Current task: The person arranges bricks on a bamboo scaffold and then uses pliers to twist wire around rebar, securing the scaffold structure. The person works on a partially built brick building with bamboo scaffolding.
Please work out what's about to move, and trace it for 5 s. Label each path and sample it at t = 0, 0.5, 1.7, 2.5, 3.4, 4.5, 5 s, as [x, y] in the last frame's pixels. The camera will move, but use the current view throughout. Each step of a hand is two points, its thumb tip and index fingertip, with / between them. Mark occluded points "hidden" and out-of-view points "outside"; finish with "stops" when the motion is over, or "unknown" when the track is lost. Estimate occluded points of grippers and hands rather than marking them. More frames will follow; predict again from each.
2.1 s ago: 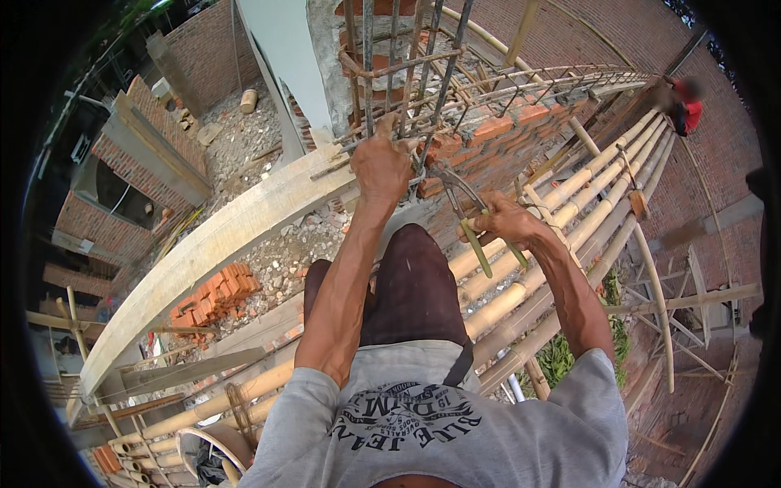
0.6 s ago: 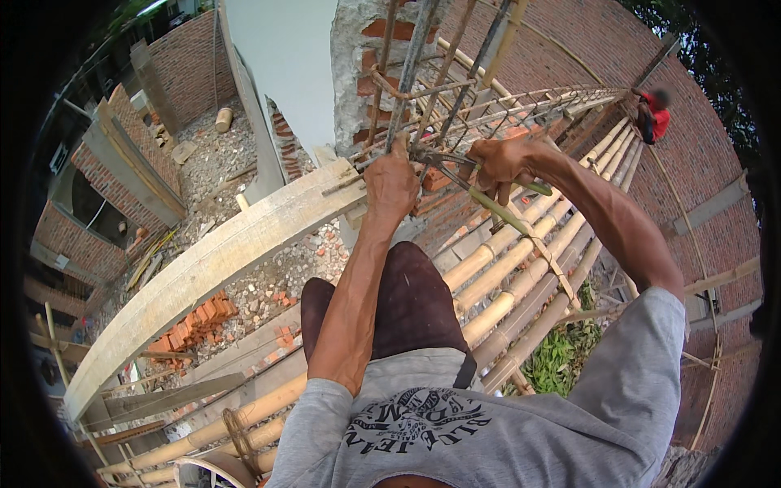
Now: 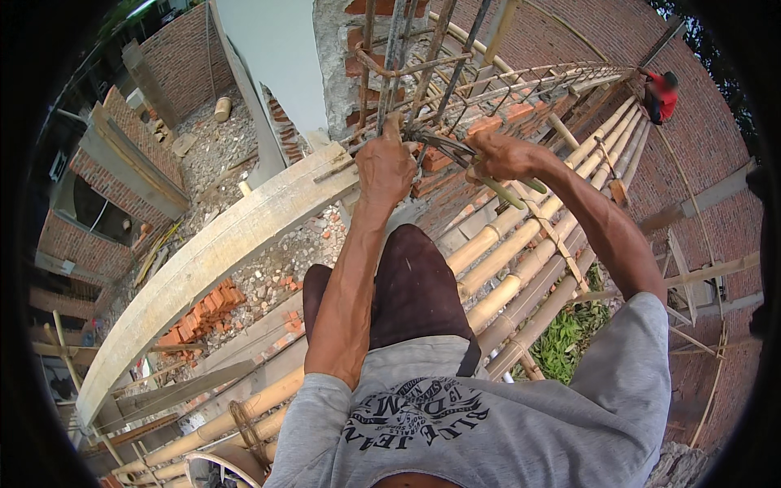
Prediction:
pliers with yellow-green handles: [476, 165] [452, 177] [448, 178] [485, 136] [448, 171] [466, 134] [472, 169]
right hand: [471, 175]/[469, 154] [435, 179]/[442, 191] [431, 189]/[434, 183] [483, 145]/[483, 121] [438, 184]/[460, 189] [483, 145]/[478, 124] [455, 173]/[468, 187]

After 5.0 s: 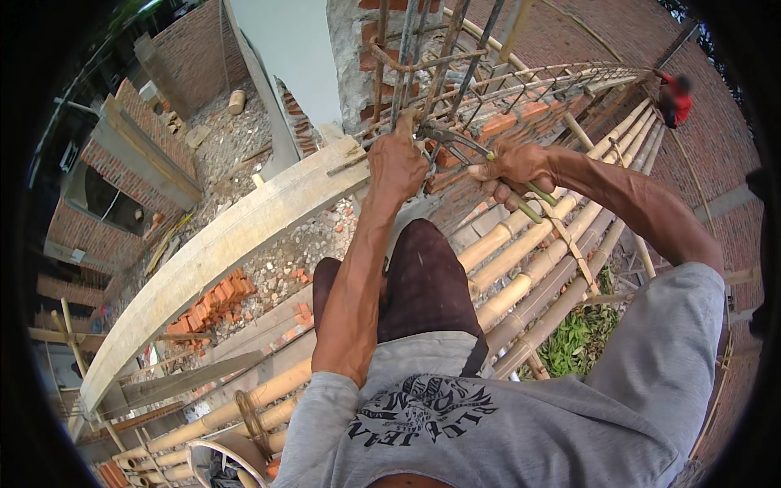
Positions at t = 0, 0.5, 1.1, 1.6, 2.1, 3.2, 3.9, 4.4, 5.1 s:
pliers with yellow-green handles: [486, 166] [483, 139] [493, 162] [508, 169] [523, 194] [564, 232] [523, 251] [489, 258] [489, 258]
left hand: [411, 146]/[414, 115] [414, 146]/[415, 115] [413, 143]/[414, 110] [416, 148]/[413, 114] [407, 147]/[411, 115] [404, 141]/[405, 109] [358, 299]/[350, 277] [305, 337]/[300, 339] [305, 340]/[302, 351]
right hand: [468, 170]/[481, 184] [511, 161]/[500, 126] [499, 180]/[514, 169] [488, 204]/[496, 171] [479, 182]/[484, 201] [550, 246]/[559, 234] [519, 261]/[534, 252] [469, 240]/[477, 233] [457, 237]/[466, 245]

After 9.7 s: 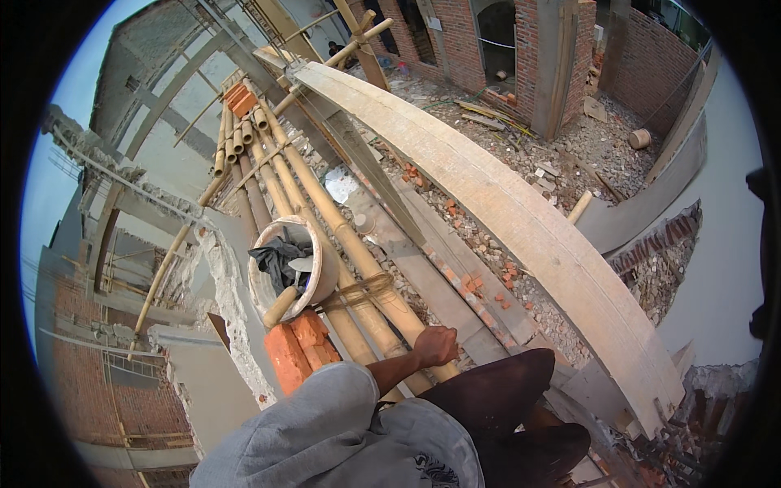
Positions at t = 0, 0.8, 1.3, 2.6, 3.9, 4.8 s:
left hand: [456, 347]/[449, 341] [474, 307]/[461, 283] [456, 337]/[443, 329] [447, 329]/[443, 324] stops

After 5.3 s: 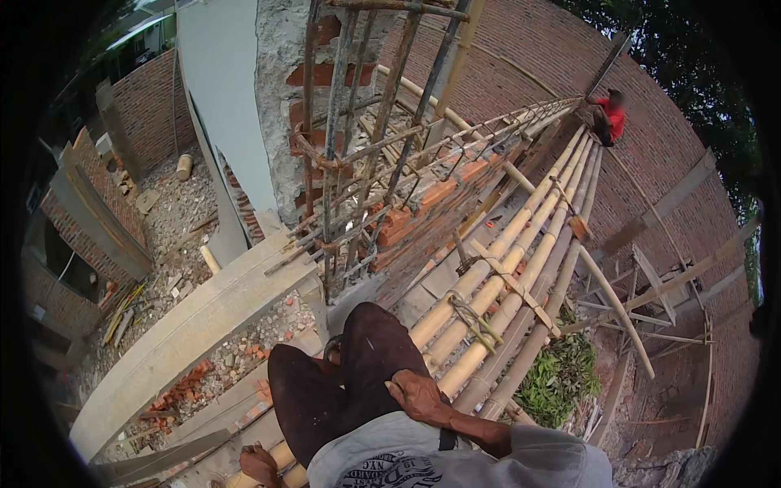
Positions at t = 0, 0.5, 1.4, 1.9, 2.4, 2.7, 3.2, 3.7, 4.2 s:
right hand: [392, 387]/[400, 386] [384, 387]/[391, 383] [402, 411]/[419, 419] [398, 398]/[416, 413] stops

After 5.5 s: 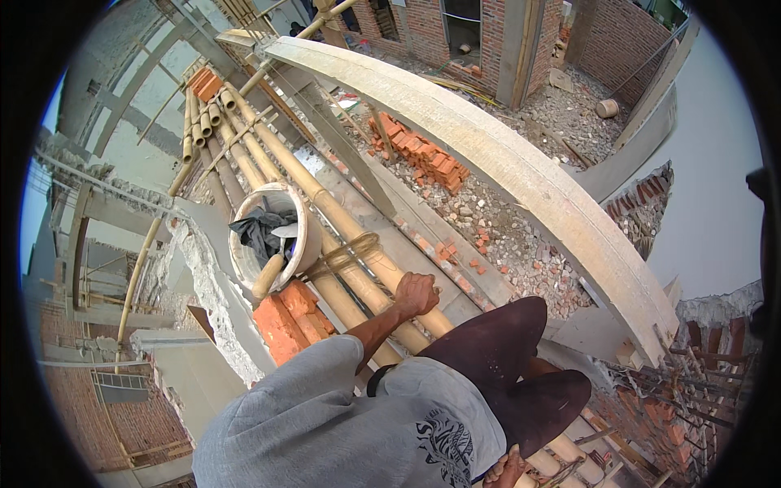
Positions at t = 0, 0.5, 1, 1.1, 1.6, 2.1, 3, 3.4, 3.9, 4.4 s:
left hand: [439, 290]/[430, 287] [438, 289]/[429, 286] [429, 286]/[421, 283] [427, 284]/[421, 282] [423, 274]/[413, 275] [419, 267]/[412, 269] [427, 280]/[419, 277] [433, 288]/[425, 283] [436, 289]/[432, 280] [429, 282]/[420, 278]
right hand: [517, 448]/[506, 460] [512, 451]/[500, 455] [511, 447]/[498, 461] [508, 444]/[493, 458] [509, 436]/[490, 450] [509, 436]/[490, 449] [509, 438]/[491, 452] [511, 445]/[498, 460] [494, 450]/[490, 455] [585, 444]/[601, 445]

